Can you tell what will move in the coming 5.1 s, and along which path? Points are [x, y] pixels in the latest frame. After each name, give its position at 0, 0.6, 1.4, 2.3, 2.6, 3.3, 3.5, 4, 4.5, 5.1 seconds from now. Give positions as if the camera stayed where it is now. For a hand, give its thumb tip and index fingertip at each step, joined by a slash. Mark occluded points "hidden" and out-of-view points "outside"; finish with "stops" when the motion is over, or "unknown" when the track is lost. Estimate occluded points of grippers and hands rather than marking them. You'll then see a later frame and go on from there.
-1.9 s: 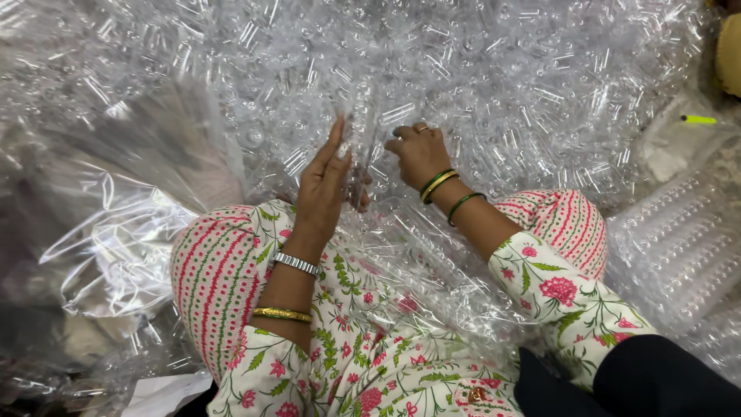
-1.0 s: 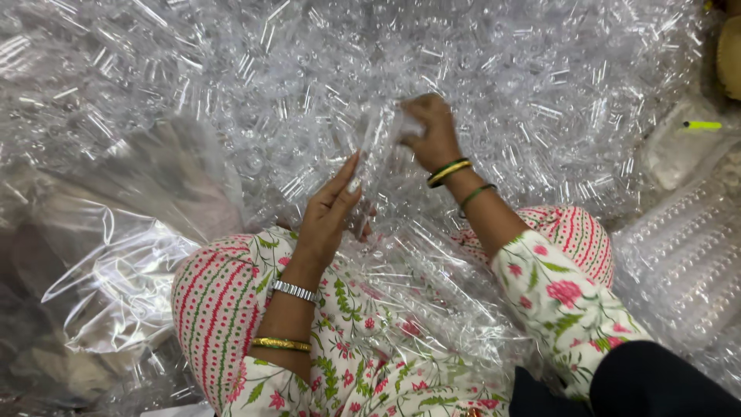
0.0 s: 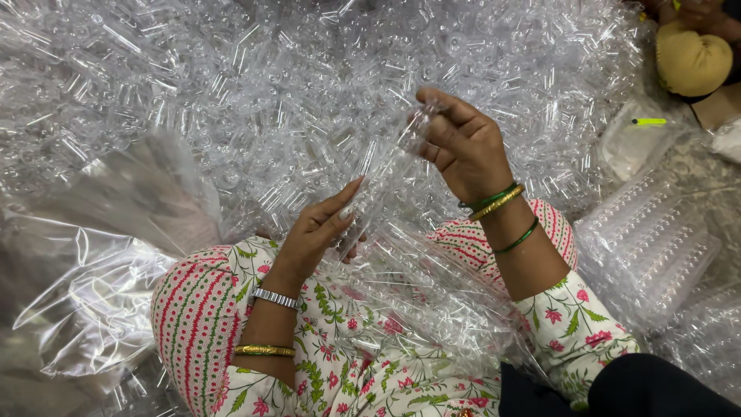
clear plastic bag of cup stacks: [417, 290] [417, 290] [417, 290] [417, 290] [417, 290] [433, 290] [438, 298] [453, 298] [468, 313] [436, 303]
stack of clear plastic cups: [388, 174] [405, 204] [569, 307] [574, 309] [602, 318] outside outside outside outside hidden
left hand: [351, 215]/[359, 180] [355, 244]/[363, 222] outside/[538, 400] [617, 380]/[566, 335] [635, 406]/[592, 347] outside outside outside outside outside
right hand: [440, 116]/[428, 87] [456, 186]/[445, 139] [628, 389]/[627, 344] [579, 409]/[605, 357] outside/[621, 372] outside/[701, 387] outside/[738, 412] outside outside outside

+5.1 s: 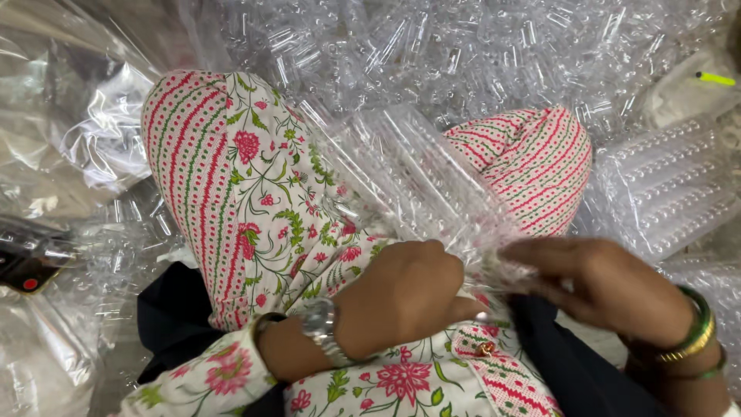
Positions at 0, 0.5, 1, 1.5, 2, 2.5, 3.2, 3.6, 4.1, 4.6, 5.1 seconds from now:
clear plastic bag of cup stacks: [417, 191] [393, 214] [431, 237] [421, 229] [398, 194] stops
bundle of empty clear plastic bags: [81, 116] [81, 116] [81, 116] [81, 116] [58, 88] [53, 47] [14, 41] outside outside [51, 118] outside
white paper slip: [160, 238] [160, 238] [160, 238] [160, 238] [160, 238] [160, 238] [160, 238] [160, 238] [160, 238] [160, 238] outside
left hand: [472, 309]/[435, 294] [376, 365]/[357, 355] [427, 364]/[463, 344] [378, 225]/[363, 179] [138, 148]/[95, 102] [79, 45]/[56, 54] [137, 44]/[135, 76] outside outside [163, 128]/[154, 135] outside
right hand: [529, 290]/[505, 254] [440, 168]/[423, 163] [451, 201]/[449, 171] [306, 109]/[283, 75] [379, 79]/[387, 41] [390, 84]/[400, 50] [385, 68]/[392, 31] [369, 25]/outside [398, 22]/outside [406, 38]/outside [383, 18]/outside

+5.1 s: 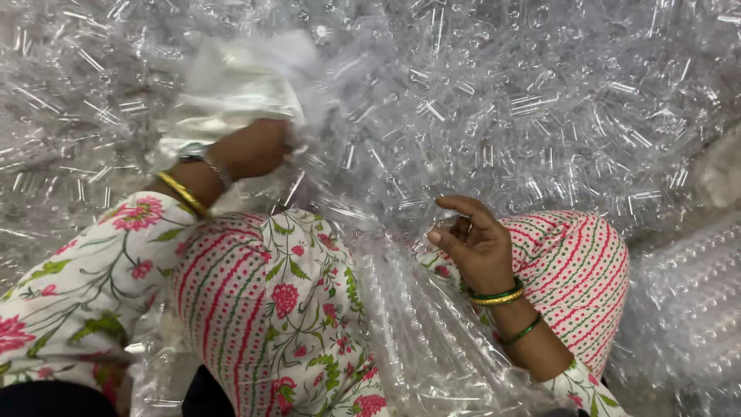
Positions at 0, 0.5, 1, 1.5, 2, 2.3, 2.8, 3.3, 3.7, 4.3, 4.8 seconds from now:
stack of clear plastic cups: hidden hidden hidden hidden hidden [340, 254] [352, 239] [368, 268] [345, 250] [336, 229] [338, 237]
bundle of empty clear plastic bags: [237, 104] [107, 206] [236, 254] [212, 238] stops
white paper slip: [295, 56] [262, 108] stops
left hand: [295, 149]/[290, 146] [113, 267]/[120, 255] [157, 297]/[159, 288] [157, 305]/[160, 294] [361, 294]/[396, 283] [320, 228]/[351, 220] [328, 213]/[360, 210] [365, 250]/[376, 255] [322, 219]/[366, 224] [303, 211]/[342, 193] [333, 227]/[344, 207]
right hand: [434, 237]/[443, 203] [460, 272]/[470, 239] [449, 272]/[459, 238] [439, 268]/[450, 227] [408, 344]/[383, 339] [398, 197]/[410, 170] [362, 231]/[366, 207] [403, 243]/[393, 242] [401, 206]/[406, 175] [360, 203]/[352, 184] [365, 209]/[361, 205]

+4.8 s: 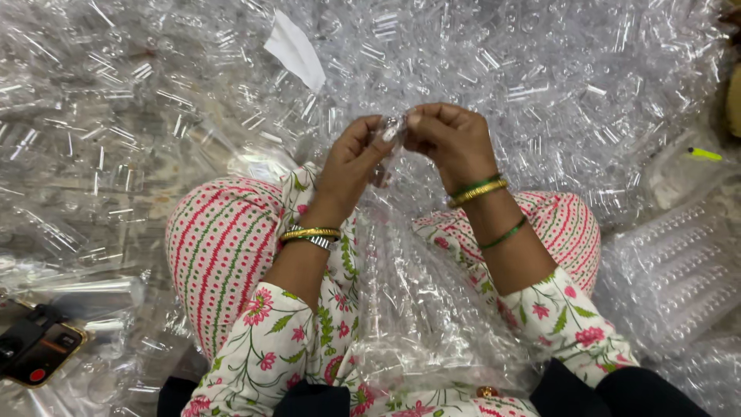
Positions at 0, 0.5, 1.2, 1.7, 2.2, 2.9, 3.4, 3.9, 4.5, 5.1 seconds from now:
stack of clear plastic cups: [387, 148] [340, 126] [387, 147] [380, 164] [395, 165] [416, 159] [407, 164] [417, 145] [428, 151] [461, 178]
left hand: [385, 134]/[390, 125] [316, 101]/[344, 96] [369, 127]/[384, 117] [387, 142]/[397, 139] [398, 158]/[403, 136] [401, 169]/[411, 137] [395, 171]/[407, 137] [393, 160]/[403, 127] [393, 171]/[406, 144] [405, 203]/[418, 172]
right hand: [420, 113]/[413, 114] [385, 140]/[393, 118] [406, 151]/[405, 106] [426, 152]/[425, 129] [414, 172]/[420, 149] [452, 167]/[446, 117] [463, 151]/[474, 113] [419, 155]/[434, 138] [518, 101]/[500, 87] [544, 152]/[540, 101]

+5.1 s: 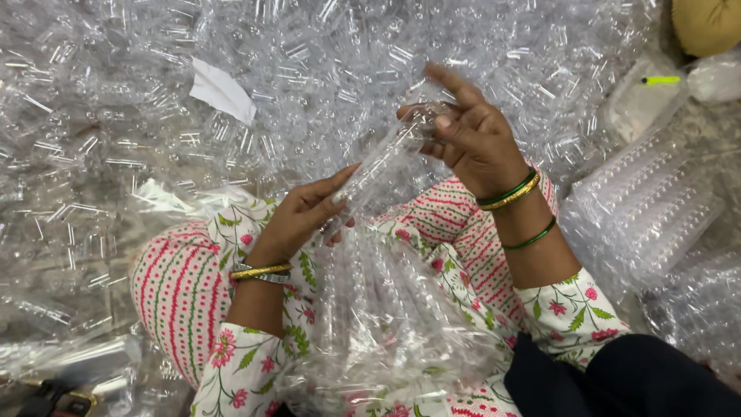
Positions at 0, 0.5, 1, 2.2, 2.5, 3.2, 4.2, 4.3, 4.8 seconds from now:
clear plastic bag of cup stacks: [388, 313] [388, 313] [398, 330] [523, 249] [511, 238] [488, 285] [529, 248] [502, 245] outside
stack of clear plastic cups: [384, 164] [431, 263] [535, 245] [718, 257] [664, 258] [496, 286] hidden hidden hidden
left hand: [345, 200]/[355, 168] [403, 273]/[434, 231] outside/[364, 396] [644, 353]/[650, 304] [709, 398]/[734, 338] outside outside outside unknown
right hand: [441, 123]/[428, 78] [465, 260]/[464, 219] [533, 356]/[492, 319] [676, 294]/[670, 266] [701, 340]/[689, 316] [561, 358]/[525, 315] outside outside outside

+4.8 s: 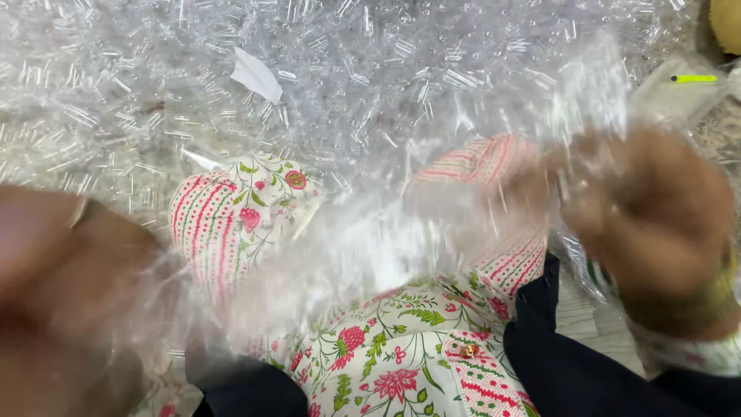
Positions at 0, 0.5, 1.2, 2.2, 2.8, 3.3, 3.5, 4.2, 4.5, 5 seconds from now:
clear plastic bag of cup stacks: [370, 249] [425, 296] [421, 201] [374, 247] [475, 119] [668, 188] [647, 190] [691, 200] [681, 189] [681, 189]
left hand: [85, 361]/[177, 269] [407, 357]/[444, 307] [268, 212]/[297, 223] [306, 229]/[302, 250] [481, 156]/[487, 146] [663, 128]/[651, 90] [625, 146]/[598, 121] [646, 165]/[606, 147] [465, 135]/[470, 120] [326, 131]/[344, 145]
right hand: [578, 205]/[569, 176] [569, 384]/[497, 366] [650, 128]/[604, 130] [372, 274]/[367, 180] [569, 161]/[607, 134] [697, 212]/[714, 211] [676, 224]/[690, 235] outside [574, 153]/[577, 139] [382, 131]/[380, 106]

